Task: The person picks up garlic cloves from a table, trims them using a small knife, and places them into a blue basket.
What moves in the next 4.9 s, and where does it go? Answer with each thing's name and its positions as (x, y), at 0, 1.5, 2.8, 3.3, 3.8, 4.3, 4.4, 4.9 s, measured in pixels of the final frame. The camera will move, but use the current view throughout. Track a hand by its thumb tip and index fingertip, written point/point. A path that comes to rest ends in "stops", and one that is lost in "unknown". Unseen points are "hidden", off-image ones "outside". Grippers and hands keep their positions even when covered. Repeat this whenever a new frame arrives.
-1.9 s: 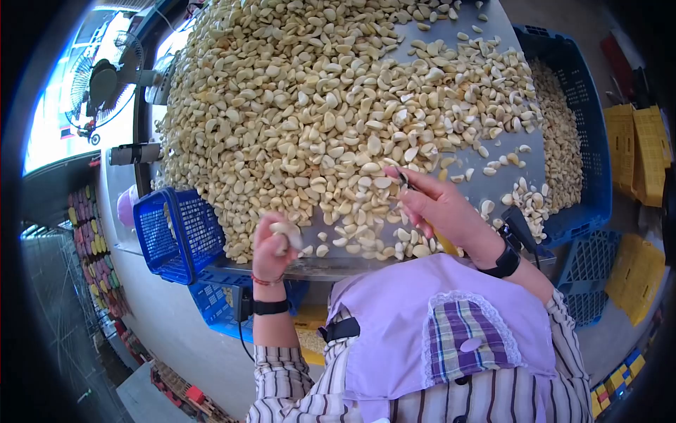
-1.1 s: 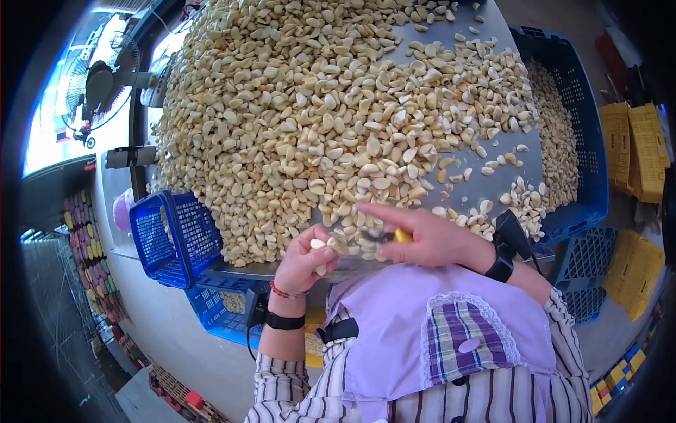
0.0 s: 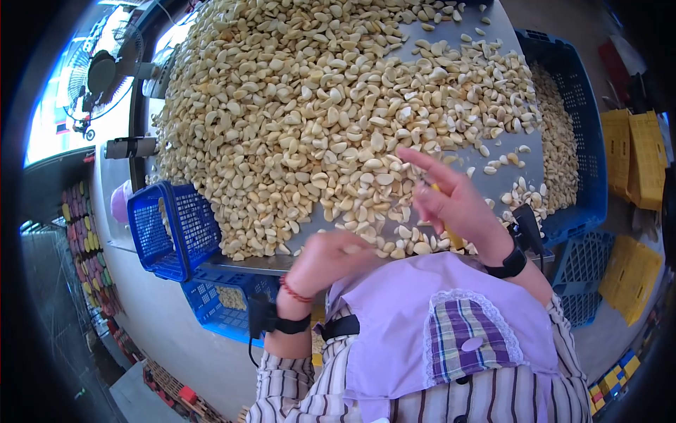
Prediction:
yellow utility knife: (441, 211) (421, 212) (434, 210) (429, 206) (430, 211) (456, 206) (459, 203) (464, 200)
handful of garlic cloves: hidden hidden hidden hidden hidden (367, 202) (364, 209) (384, 169)
left hand: (367, 260)/(366, 254) (339, 224)/(334, 219) (138, 216)/(123, 218) (348, 214)/(345, 201) (363, 218)/(358, 211) (367, 207)/(364, 199) (368, 214)/(367, 201) (385, 176)/(383, 164)
right hand: (415, 199)/(400, 159) (396, 217)/(382, 178) (408, 191)/(397, 165) (404, 202)/(398, 174) (401, 219)/(389, 192) (430, 190)/(422, 175) (436, 182)/(425, 170) (442, 186)/(432, 164)

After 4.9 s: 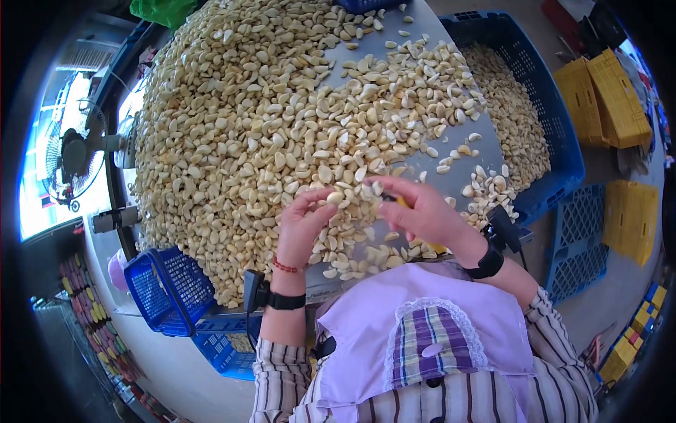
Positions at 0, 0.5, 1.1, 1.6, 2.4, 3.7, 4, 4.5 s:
yellow utility knife: (408, 211) (382, 232) (442, 201) (409, 212) (494, 160) (427, 198) (446, 204) (410, 211)
handful of garlic cloves: (332, 200) (344, 224) (361, 212) (377, 201) hidden (384, 187) (380, 178) (357, 207)
left hand: (333, 207)/(330, 195) (344, 234)/(338, 225) (364, 178)/(360, 171) (368, 198)/(364, 205) (444, 175)/(447, 165) (391, 186)/(385, 180) (374, 176)/(384, 167) (375, 213)/(374, 196)
right hand: (380, 206)/(371, 185) (361, 243)/(343, 215) (427, 165)/(411, 144) (390, 223)/(373, 182) (500, 119)/(478, 106) (406, 204)/(395, 158) (430, 172)/(411, 149) (389, 223)/(373, 176)

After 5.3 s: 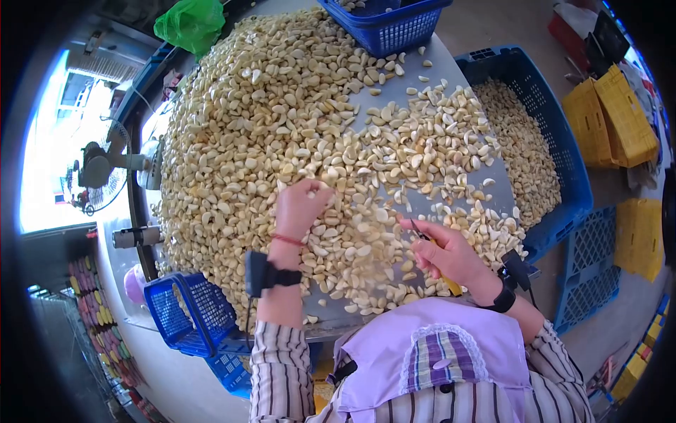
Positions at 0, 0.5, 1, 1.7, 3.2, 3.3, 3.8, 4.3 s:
yellow utility knife: (435, 257) (437, 255) (439, 257) (402, 252) (421, 259) (418, 258) (391, 268) (390, 270)
handful of garlic cloves: (312, 194) hidden hidden (360, 235) hidden hidden (345, 252) (359, 263)
left hand: (320, 184)/(317, 187) (321, 159)/(313, 156) (254, 164)/(248, 157) (358, 235)/(361, 219) (277, 217)/(275, 203) (277, 222)/(276, 212) (342, 255)/(339, 251) (343, 259)/(349, 264)
right hand: (415, 242)/(404, 225) (420, 230)/(407, 218) (422, 228)/(409, 218) (383, 264)/(380, 219) (404, 235)/(390, 224) (402, 237)/(388, 225) (372, 281)/(365, 230) (370, 279)/(356, 239)

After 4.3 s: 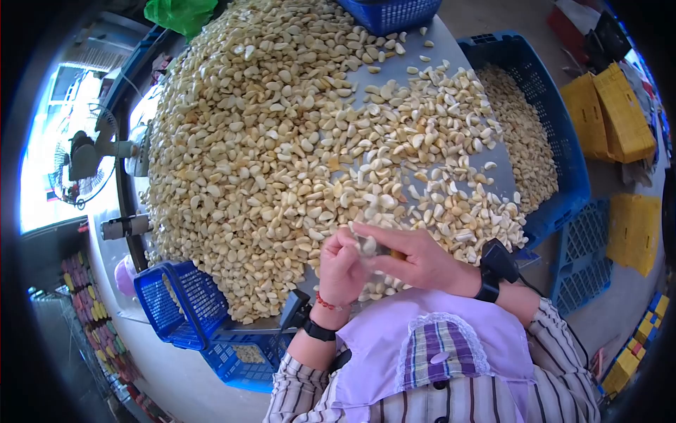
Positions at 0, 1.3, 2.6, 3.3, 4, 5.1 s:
yellow utility knife: (395, 254) (404, 251) (504, 203) (446, 229) (434, 166) (467, 148)
handful of garlic cloves: (360, 246) (371, 242) hidden (418, 221) (336, 156) hidden
left hand: (343, 242)/(349, 247) (374, 248)/(362, 239) (407, 176)/(400, 172) (409, 209)/(412, 210) (315, 139)/(324, 143) (385, 97)/(380, 96)
right hand: (373, 264)/(358, 220) (384, 260)/(368, 223) (523, 161)/(495, 147) (427, 240)/(425, 183) (413, 174)/(426, 120) (447, 126)/(449, 117)

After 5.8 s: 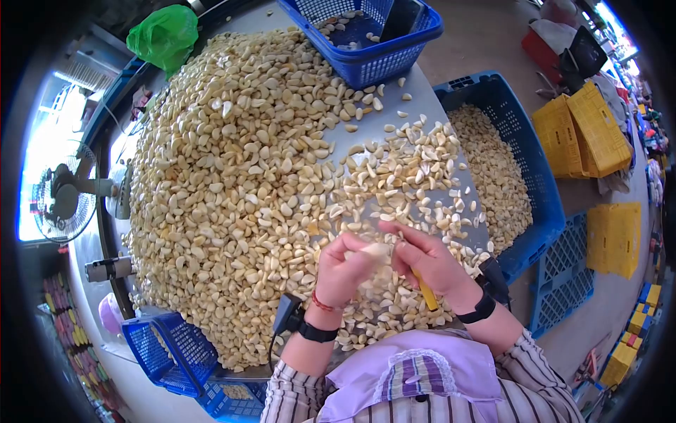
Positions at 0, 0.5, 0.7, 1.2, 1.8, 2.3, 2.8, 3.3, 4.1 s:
yellow utility knife: (416, 273) (421, 269) (417, 274) (412, 286) (435, 252) (442, 245) (444, 241) (443, 257) (427, 300)
handful of garlic cloves: (368, 253) (327, 215) (314, 203) (373, 257) (344, 138) (320, 154) (336, 142) (348, 132) (367, 276)
left hand: (367, 251)/(369, 251) (297, 169)/(285, 167) (321, 208)/(315, 198) (374, 266)/(367, 253) (348, 117)/(355, 123) (310, 138)/(323, 127) (347, 113)/(349, 110) (357, 136)/(351, 140) (373, 282)/(375, 268)
right hand: (397, 250)/(382, 226) (407, 240)/(392, 221) (401, 249)/(390, 223) (388, 265)/(369, 234) (427, 218)/(412, 198) (438, 211)/(424, 194) (441, 208)/(427, 193) (438, 224)/(426, 207) (410, 277)/(394, 247)

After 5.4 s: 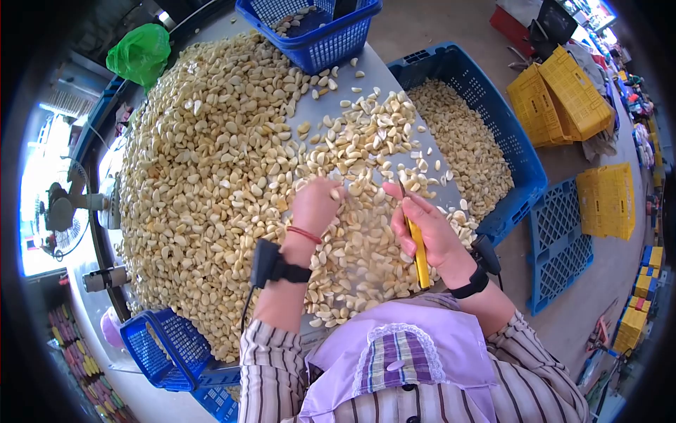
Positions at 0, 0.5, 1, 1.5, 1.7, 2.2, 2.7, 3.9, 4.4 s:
yellow utility knife: (415, 236) (411, 248) (378, 251) (389, 263) (393, 242) (433, 236) (445, 208) (425, 212) (417, 232)
handful of garlic cloves: (334, 195) (327, 213) (340, 240) (323, 252) (175, 304) hidden hidden hidden hidden
left hand: (338, 190)/(338, 187) (336, 216)/(335, 206) (350, 246)/(350, 229) (307, 250)/(331, 244) (157, 316)/(160, 299) (179, 300)/(163, 288) (364, 276)/(362, 259) (328, 209)/(322, 205) (303, 264)/(301, 245)
right hand: (407, 201)/(388, 189) (397, 218)/(381, 204) (362, 262)/(354, 219) (368, 236)/(354, 214) (374, 247)/(366, 215) (410, 250)/(392, 231) (427, 209)/(430, 180) (404, 213)/(407, 188) (390, 215)/(390, 197)

